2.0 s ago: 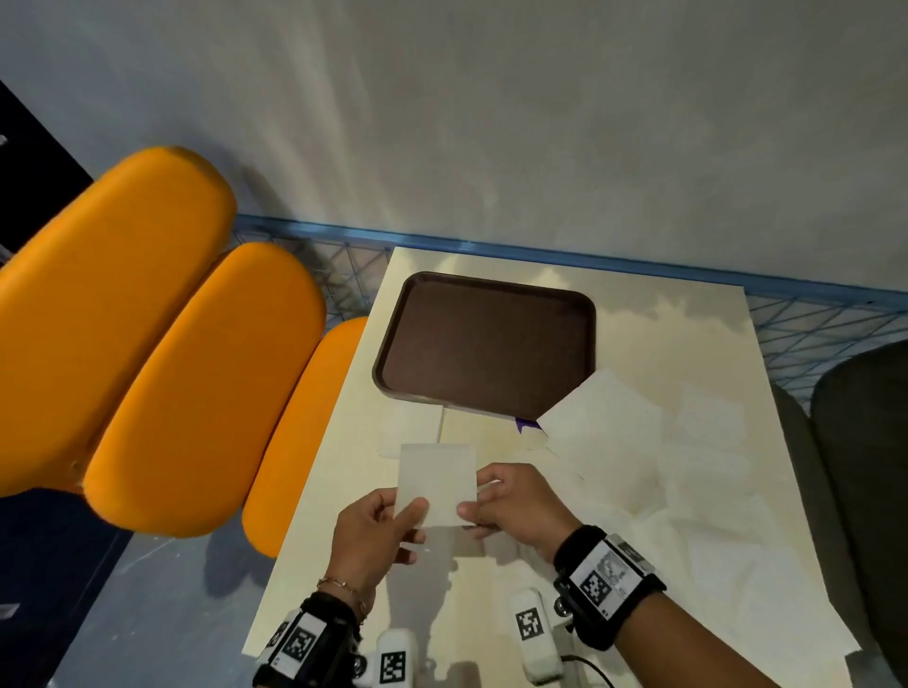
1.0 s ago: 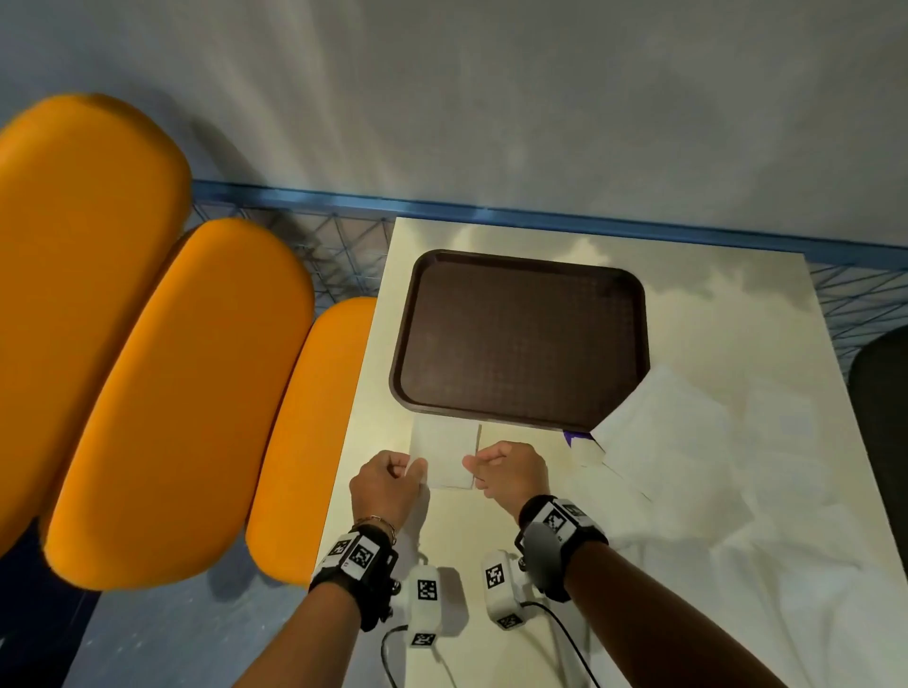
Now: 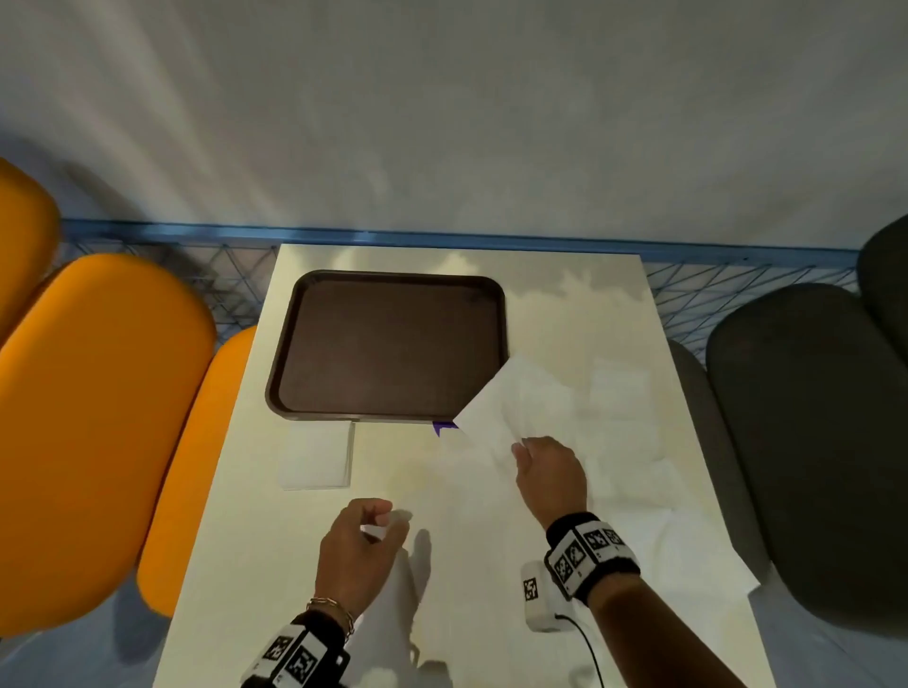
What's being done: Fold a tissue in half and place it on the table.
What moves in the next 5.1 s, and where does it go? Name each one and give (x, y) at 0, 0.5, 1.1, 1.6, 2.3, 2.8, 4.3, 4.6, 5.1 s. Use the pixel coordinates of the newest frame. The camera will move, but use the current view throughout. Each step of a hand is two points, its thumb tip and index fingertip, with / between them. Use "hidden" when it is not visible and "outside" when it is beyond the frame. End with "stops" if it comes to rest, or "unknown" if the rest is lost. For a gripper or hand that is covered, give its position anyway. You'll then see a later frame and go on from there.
white tissue: hidden (510, 526) (493, 572) (492, 590) (456, 601) (450, 613) outside outside (501, 682)
left hand: (404, 519)/(392, 510) (488, 534)/(491, 558) (462, 601)/(471, 611) (467, 618)/(469, 620) (431, 616)/(436, 617) (433, 605)/(402, 574) outside/(538, 680) outside/(519, 648) (432, 607)/(418, 565)
right hand: (521, 443)/(524, 449) (505, 600)/(510, 596) (514, 611)/(523, 591) (518, 606)/(527, 599) (485, 631)/(485, 627) (468, 629)/(476, 626) outside/(618, 687) (617, 668)/(622, 661) (520, 581)/(521, 566)

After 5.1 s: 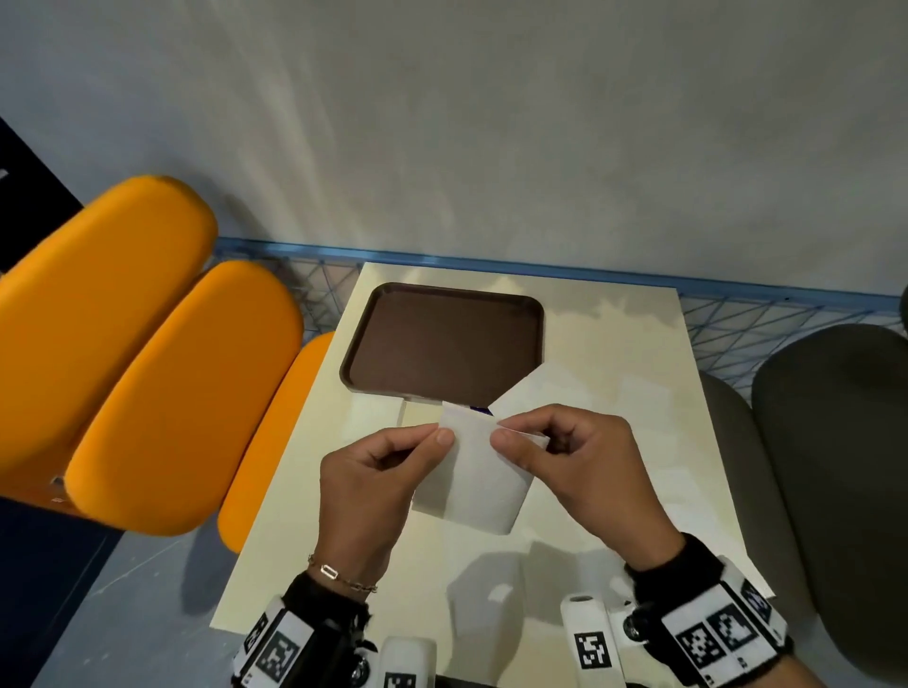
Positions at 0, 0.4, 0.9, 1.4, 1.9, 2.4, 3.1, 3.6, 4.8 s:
white tissue: (478, 470) (408, 434) (375, 426) (364, 435) (357, 435) (358, 409) (367, 412) stops
left hand: (443, 444)/(438, 427) (395, 413)/(389, 403) (367, 403)/(376, 404) (354, 412)/(359, 415) (345, 422)/(349, 424) (347, 422)/(350, 421) (357, 423)/(350, 422) (402, 459)/(397, 452) (495, 450)/(476, 403)
right hand: (503, 437)/(507, 434) (450, 408)/(458, 404) (434, 404)/(444, 387) (410, 431)/(417, 429) (388, 464)/(393, 455) (381, 437)/(388, 427) (384, 438)/(399, 431) (500, 482)/(536, 464) (499, 459)/(504, 444)

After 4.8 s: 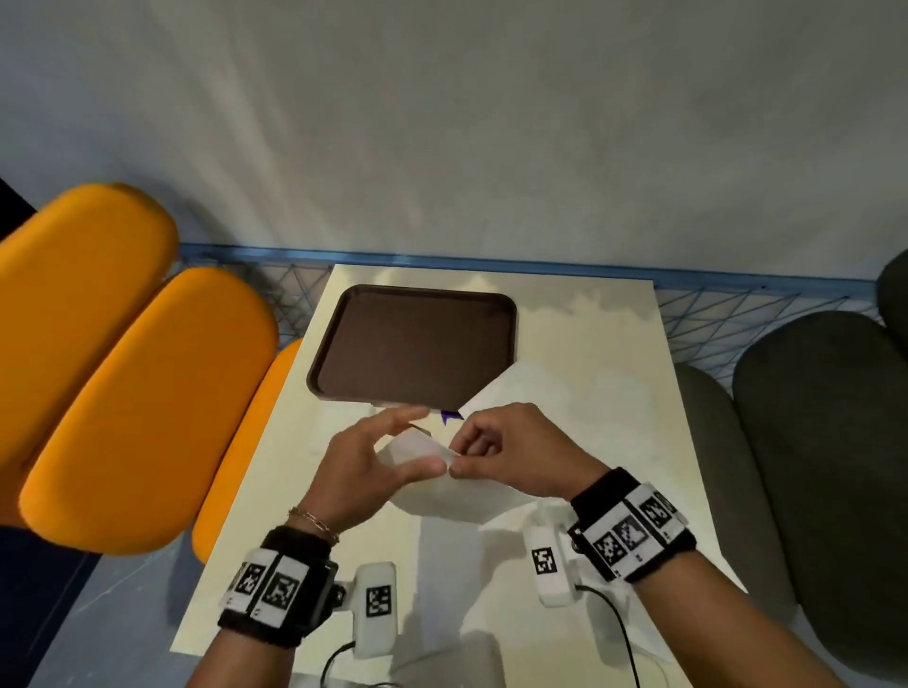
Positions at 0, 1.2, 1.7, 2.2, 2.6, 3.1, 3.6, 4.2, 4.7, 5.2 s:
white tissue: (443, 475) (385, 530) (336, 475) (340, 462) (353, 466) (367, 475) (356, 467) (354, 466) (350, 475) (325, 477)
left hand: (444, 463)/(429, 413) (388, 506)/(381, 500) (309, 450)/(314, 434) (300, 432)/(301, 397) (308, 433)/(316, 405) (328, 430)/(335, 426) (315, 424)/(323, 422) (311, 424)/(319, 422) (305, 446)/(315, 444) (287, 454)/(296, 453)
right hand: (451, 471)/(457, 456) (426, 533)/(431, 507) (368, 441)/(376, 447) (364, 425)/(372, 431) (374, 424)/(385, 426) (388, 435)/(401, 420) (379, 452)/(397, 438) (395, 436)/(412, 417) (369, 466)/(386, 432) (337, 495)/(351, 472)

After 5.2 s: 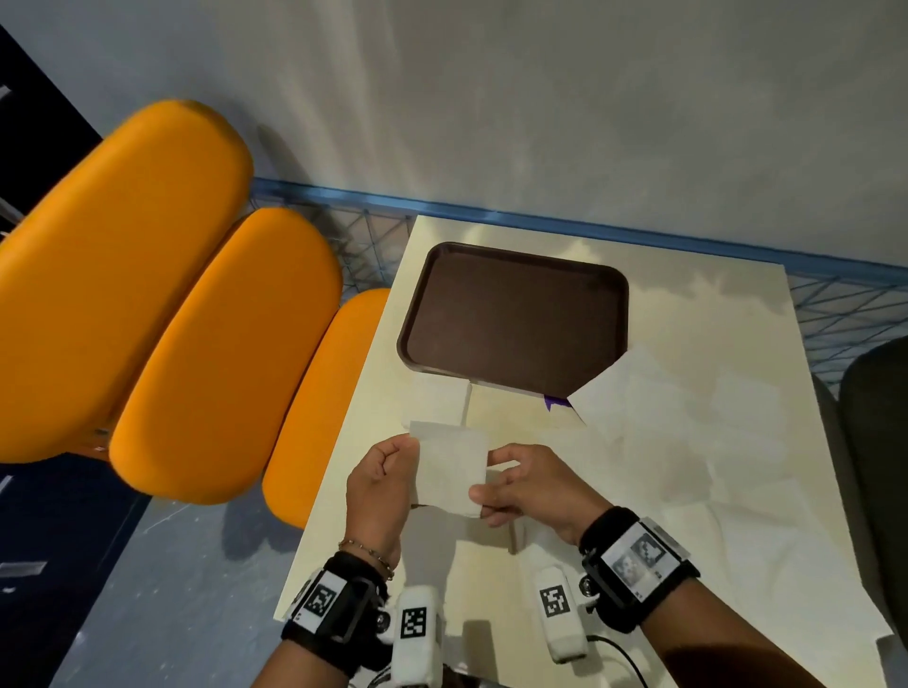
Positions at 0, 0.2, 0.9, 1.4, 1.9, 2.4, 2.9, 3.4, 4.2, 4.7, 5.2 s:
white tissue: (450, 470) (431, 440) (438, 408) stops
white tissue: hidden hidden hidden hidden (553, 494) (548, 498) (591, 548) (661, 616) outside (720, 661) (712, 597)
left hand: (410, 441)/(416, 439) (399, 416)/(402, 412) (420, 404)/(411, 389) (423, 404)/(407, 389) (539, 536)/(531, 508) (570, 563)/(519, 514) (607, 570)/(529, 500) (663, 565)/(640, 564) (749, 674)/(708, 632) (735, 637)/(698, 617) (669, 565)/(667, 543)
right hand: (472, 495)/(478, 467) (454, 462)/(457, 455) (453, 431)/(463, 420) (461, 427)/(481, 415) (595, 562)/(602, 504) (589, 577)/(594, 535) (612, 568)/(626, 563) (698, 606)/(673, 573) (772, 666)/outside (755, 621)/(757, 616) (743, 558)/(744, 546)

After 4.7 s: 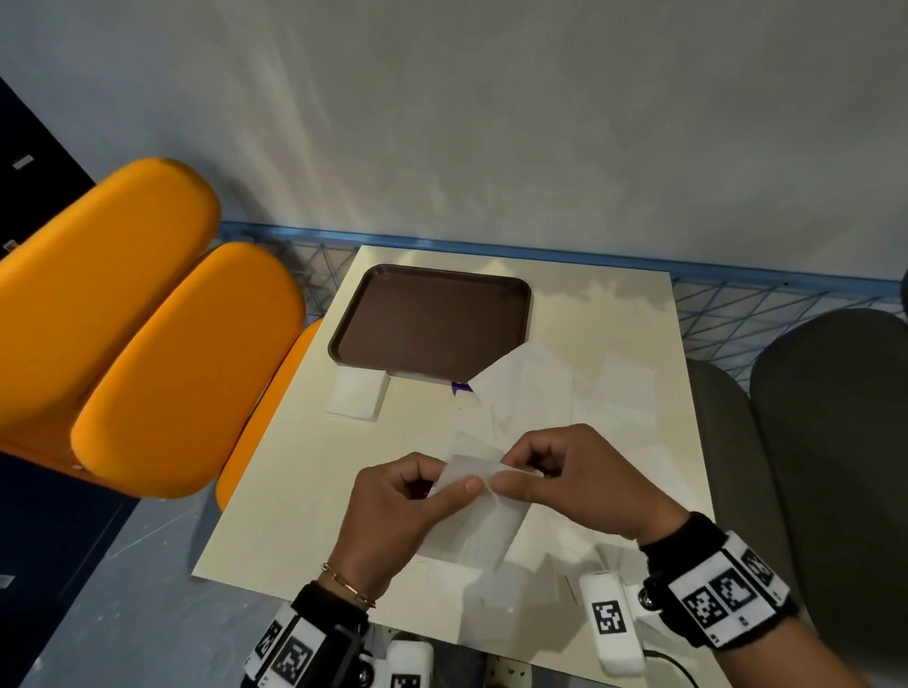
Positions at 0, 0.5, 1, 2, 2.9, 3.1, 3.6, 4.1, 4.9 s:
white tissue: (475, 514) (478, 471) (485, 463) (470, 475) (399, 456) (376, 439) (335, 419) (353, 393) (360, 397)
left hand: (472, 484)/(462, 483) (441, 444)/(441, 429) (447, 441)/(435, 414) (431, 444)/(437, 441) (365, 438)/(372, 441) (339, 422)/(345, 425) (303, 405)/(310, 407) (335, 380)/(334, 383) (340, 383)/(339, 387)
right hand: (495, 478)/(504, 479) (495, 436)/(498, 429) (499, 425)/(499, 412) (485, 440)/(491, 416) (423, 431)/(440, 405) (396, 434)/(413, 401) (346, 447)/(355, 429) (363, 391)/(370, 396) (371, 392)/(383, 404)

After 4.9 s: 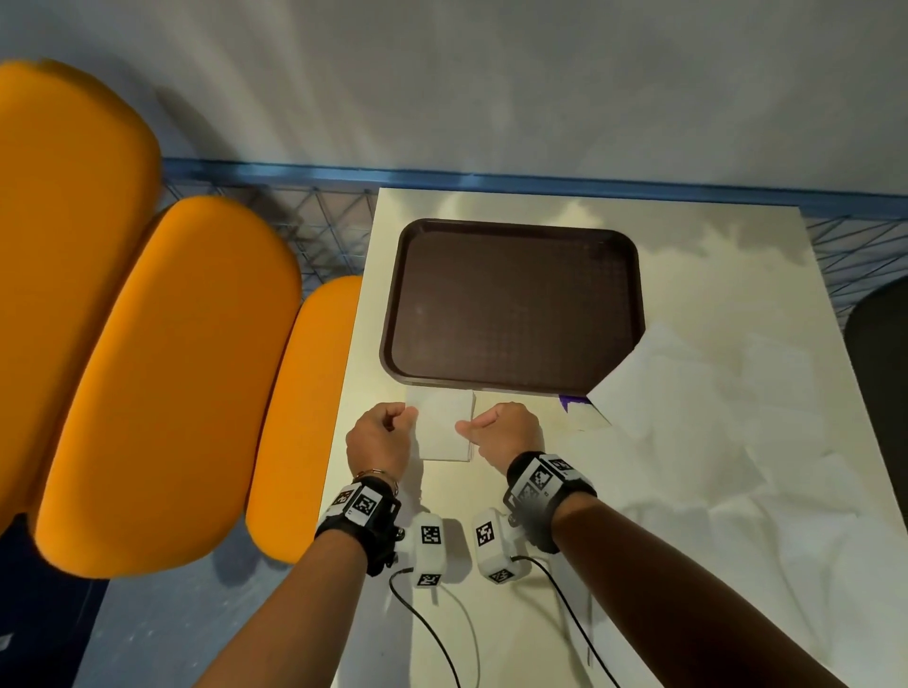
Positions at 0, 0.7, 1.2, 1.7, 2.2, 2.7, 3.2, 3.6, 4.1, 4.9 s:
white tissue: hidden (578, 503) (578, 503) (541, 548) (602, 549) (604, 530) (612, 541) (627, 562) (628, 564) (666, 561)
left hand: (409, 408)/(405, 410) (559, 536)/(531, 489) (578, 521)/(548, 519) (561, 539)/(554, 537) (626, 546)/(601, 515) (637, 543)/(621, 523) (637, 543)/(624, 525) (660, 565)/(643, 532) (654, 570)/(641, 542) (706, 532)/(688, 531)
right hand: (458, 419)/(474, 431) (619, 564)/(609, 495) (622, 563)/(626, 515) (630, 569)/(628, 509) (660, 530)/(664, 519) (666, 533)/(669, 524) (664, 534)/(661, 502) (676, 529)/(668, 500) (678, 529)/(675, 513) (736, 551)/(719, 524)

